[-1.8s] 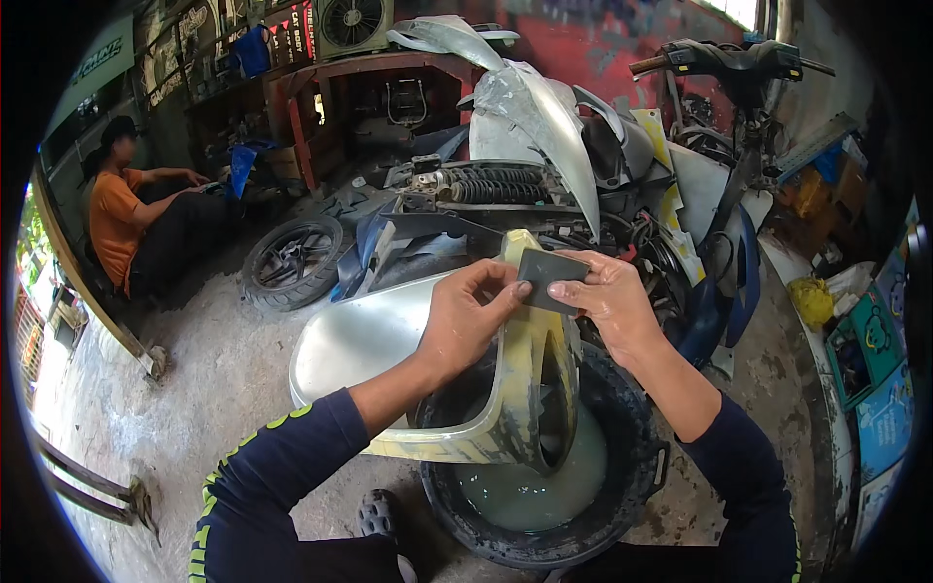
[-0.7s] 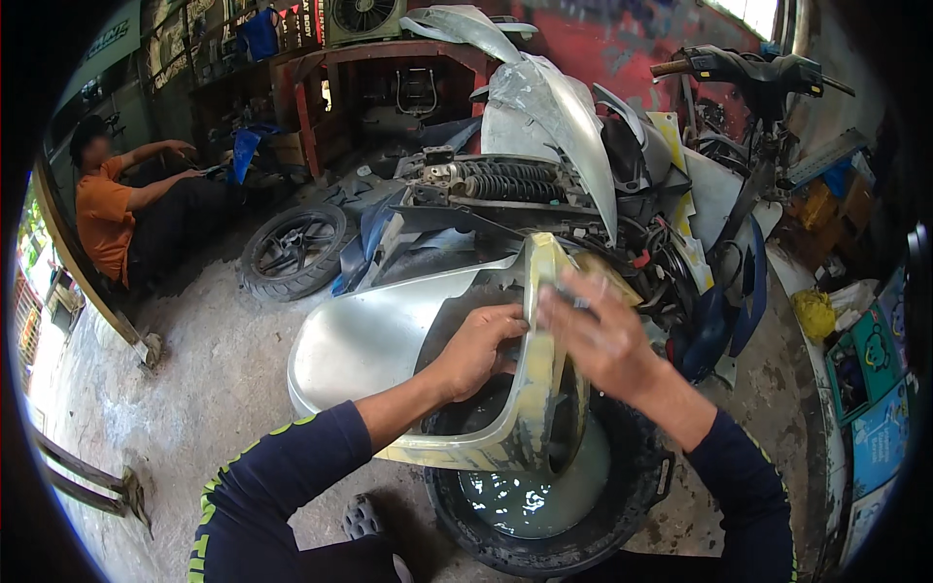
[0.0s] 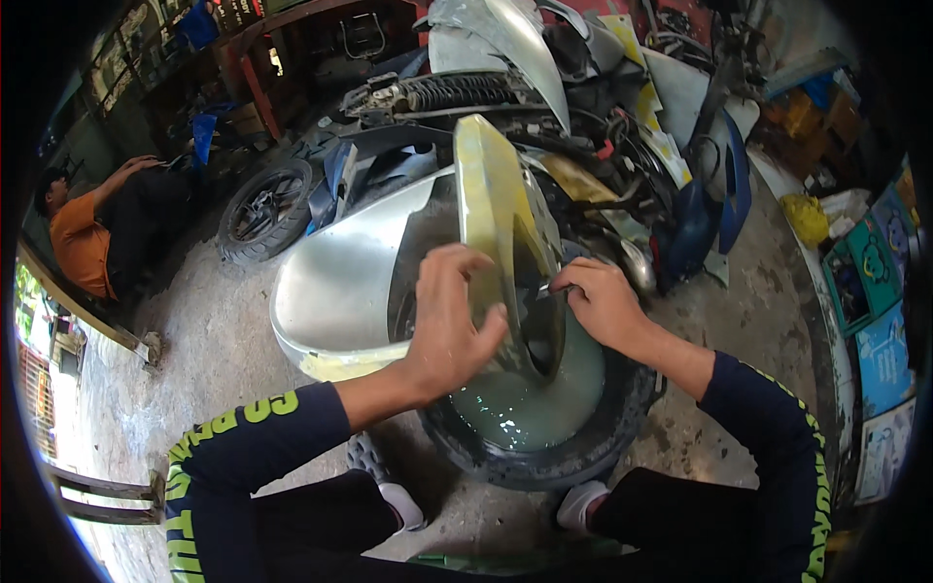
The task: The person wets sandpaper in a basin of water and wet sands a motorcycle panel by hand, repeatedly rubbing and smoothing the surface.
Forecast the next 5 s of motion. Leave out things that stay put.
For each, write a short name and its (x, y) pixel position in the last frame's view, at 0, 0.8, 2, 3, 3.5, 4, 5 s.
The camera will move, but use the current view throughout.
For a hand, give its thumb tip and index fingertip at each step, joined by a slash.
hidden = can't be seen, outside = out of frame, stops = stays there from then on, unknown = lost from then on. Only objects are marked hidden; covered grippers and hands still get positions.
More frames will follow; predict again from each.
dark folded sandpaper: (555, 289) hidden (553, 395) (496, 412) (519, 403) (517, 405) (512, 410)
left hand: (493, 303)/(480, 258) (501, 432)/(501, 415) (513, 401)/(524, 381) (484, 398)/(482, 397) (511, 410)/(506, 395) (508, 407)/(499, 389) (504, 396)/(503, 395)
right hand: (575, 288)/(557, 281) (520, 422)/(517, 414) (560, 399)/(554, 387) (501, 423)/(496, 407) (520, 403)/(523, 404) (520, 408)/(530, 409) (511, 408)/(520, 410)

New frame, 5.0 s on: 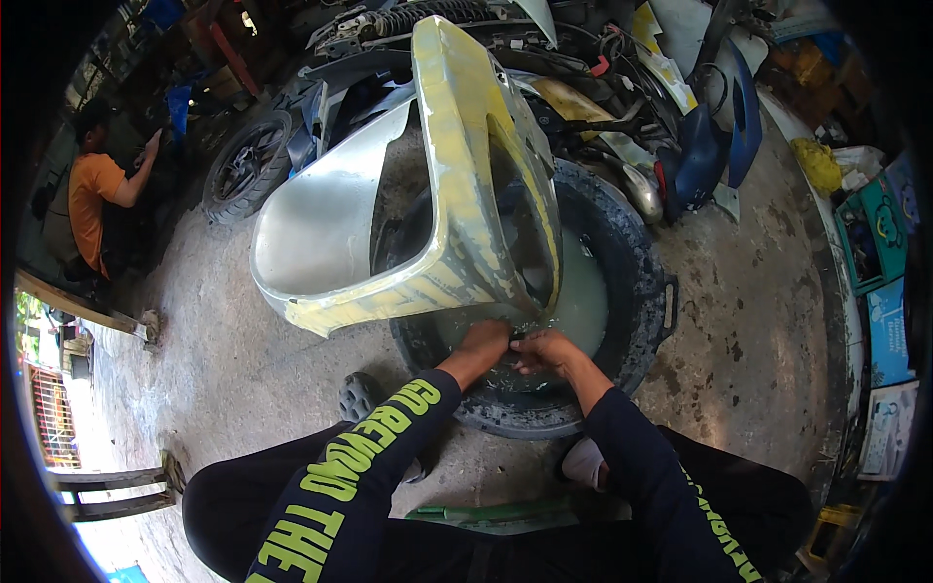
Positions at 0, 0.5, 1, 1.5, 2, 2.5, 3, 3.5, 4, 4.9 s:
dark folded sandpaper: (513, 347) (521, 309) (533, 240) (446, 111) (443, 38) (443, 51) (437, 59) (458, 30) (465, 24) (455, 14)
left hand: (504, 331)/(503, 331) (501, 344)/(498, 339) (517, 290)/(491, 270) (491, 177)/(438, 118) (511, 158)/(475, 133) (518, 162)/(480, 129) (515, 160)/(472, 117) (514, 157)/(476, 134) (513, 162)/(473, 139) (507, 103)/(465, 74)
right hand: (511, 344)/(521, 347) (525, 346)/(526, 338) (554, 200)/(537, 197) (469, 128)/(437, 98) (435, 66)/(427, 41) (430, 81)/(423, 50) (421, 88)/(417, 54) (433, 65)/(434, 33) (442, 51)/(445, 26) (441, 43)/(436, 19)

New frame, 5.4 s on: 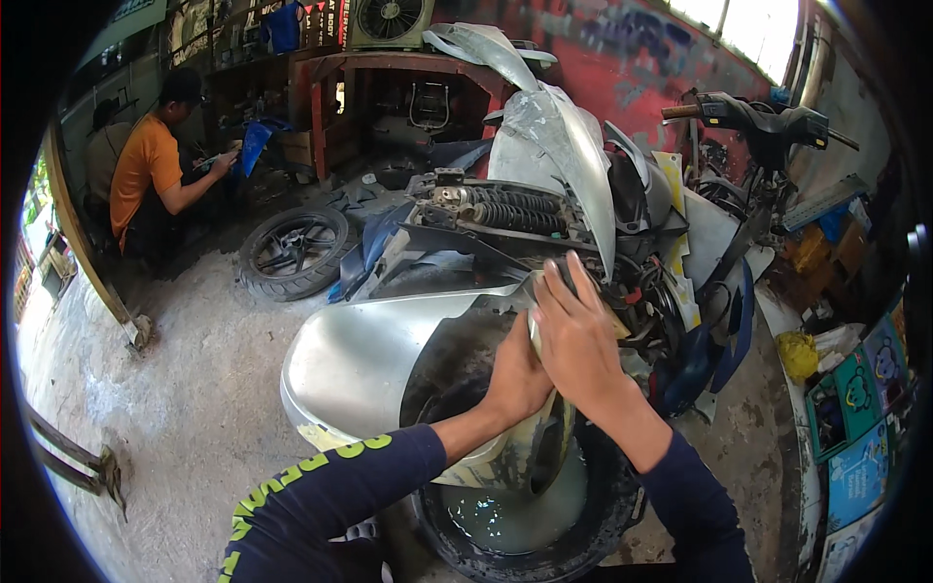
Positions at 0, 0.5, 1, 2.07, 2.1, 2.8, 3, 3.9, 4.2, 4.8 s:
dark folded sandpaper: (561, 280) (570, 273) (572, 277) (579, 294) (578, 283) (596, 266) (593, 269) (553, 306) (550, 286) (543, 316)
left hand: (567, 346)/(545, 315) (578, 350)/(556, 320) (580, 347)/(556, 314) (576, 351)/(552, 315) (576, 350)/(552, 314) (568, 360)/(542, 267) (566, 359)/(553, 270) (554, 422)/(543, 394) stops
right hand: (541, 308)/(544, 277) (556, 304)/(558, 277) (557, 313)/(560, 282) (558, 313)/(558, 285) (557, 310)/(557, 283) (603, 263)/(597, 253) (601, 267)/(594, 256) (545, 355)/(539, 333) (540, 325)/(539, 305) (528, 343)/(536, 334)

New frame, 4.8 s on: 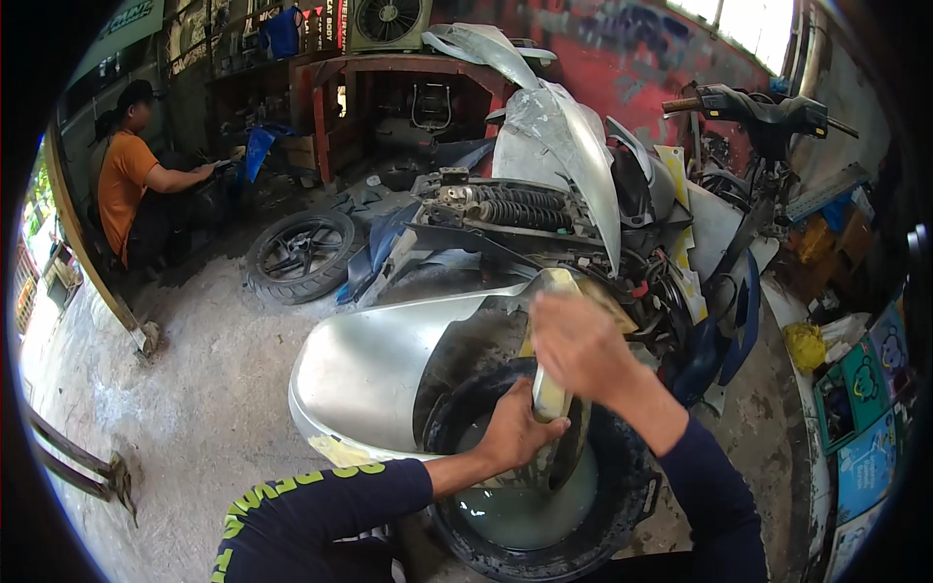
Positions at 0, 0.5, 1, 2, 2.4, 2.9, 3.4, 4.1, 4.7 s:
dark folded sandpaper: (551, 310) (554, 271) (547, 272) (551, 285) (548, 287) (575, 276) (587, 271) (548, 322) (550, 323)
left hand: (565, 418)/(549, 391) (569, 420)/(556, 396) (567, 422)/(553, 398) (564, 418)/(549, 397) (560, 418)/(546, 392) (567, 412)/(545, 381) (573, 374)/(541, 288) (565, 398)/(555, 371) (561, 397)/(553, 371)
right hand: (537, 337)/(545, 328) (549, 304)/(548, 295) (542, 300)/(549, 297) (537, 302)/(554, 309) (534, 305)/(551, 312) (570, 268)/(574, 278) (599, 251)/(588, 260) (530, 323)/(540, 328) (532, 317)/(543, 326)

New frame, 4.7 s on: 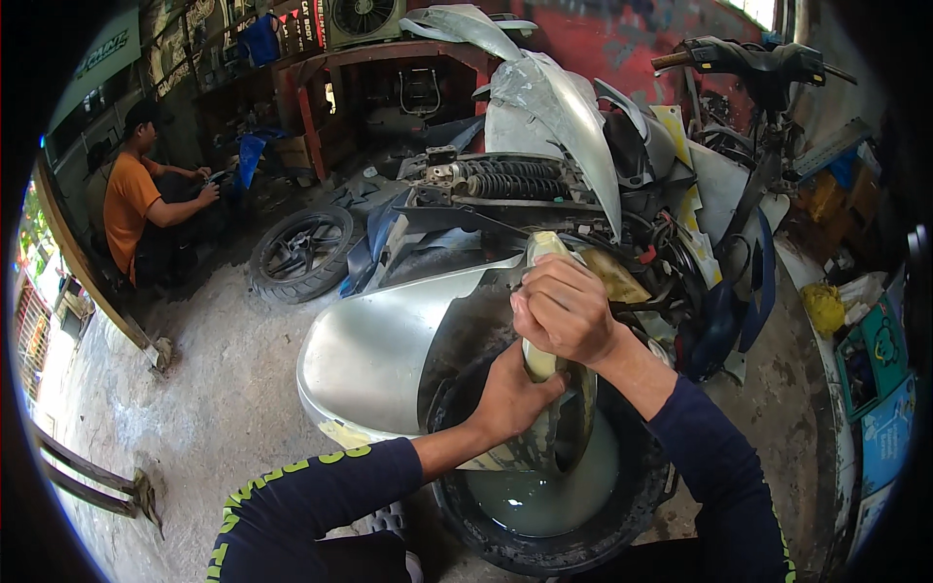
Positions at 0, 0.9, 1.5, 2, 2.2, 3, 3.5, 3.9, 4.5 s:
dark folded sandpaper: (539, 296) (597, 238) (534, 324) (535, 277) (545, 268) (538, 346) (549, 291) (555, 300) (546, 252)
left hand: (563, 375)/(553, 348) (572, 351)/(523, 256) (563, 394)/(548, 364) stops
right hand: (519, 291)/(532, 299) (626, 207)/(595, 216) (520, 359)/(516, 332) (531, 330)/(527, 304) (544, 311)/(536, 288) (532, 364)/(528, 341) (545, 316)/(535, 297) (545, 323)/(543, 300) (528, 289)/(528, 267)

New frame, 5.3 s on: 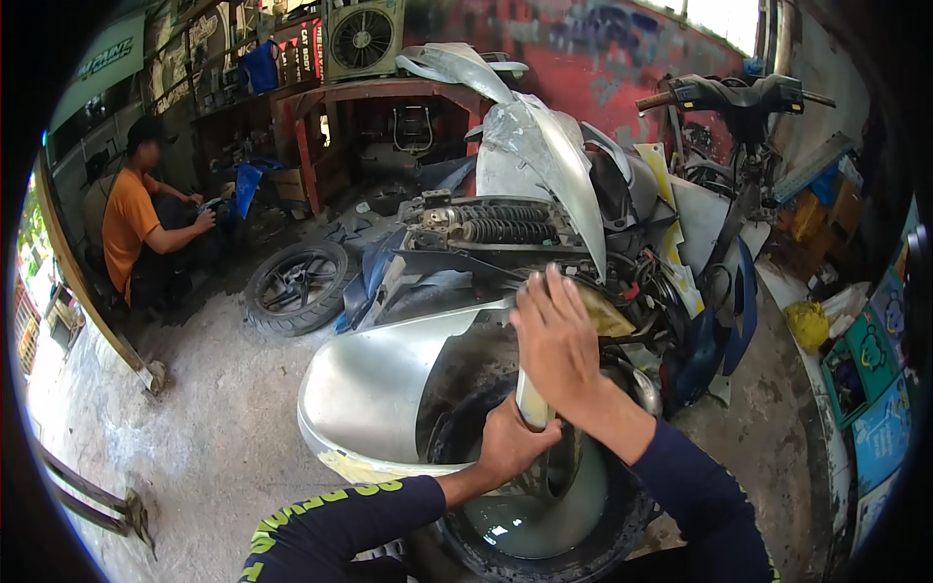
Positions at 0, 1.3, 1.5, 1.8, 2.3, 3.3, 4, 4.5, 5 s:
dark folded sandpaper: (542, 293) (539, 318) (536, 302) (562, 285) (551, 296) (548, 279) (555, 271) (564, 278) (556, 299)
right hand: (515, 320)/(522, 292) (519, 330)/(524, 302) (519, 331)/(524, 301) (571, 282)/(563, 267) (534, 322)/(535, 298) (530, 313)/(533, 285) (531, 306)/(536, 284) (534, 313)/(540, 292) (529, 327)/(537, 303)

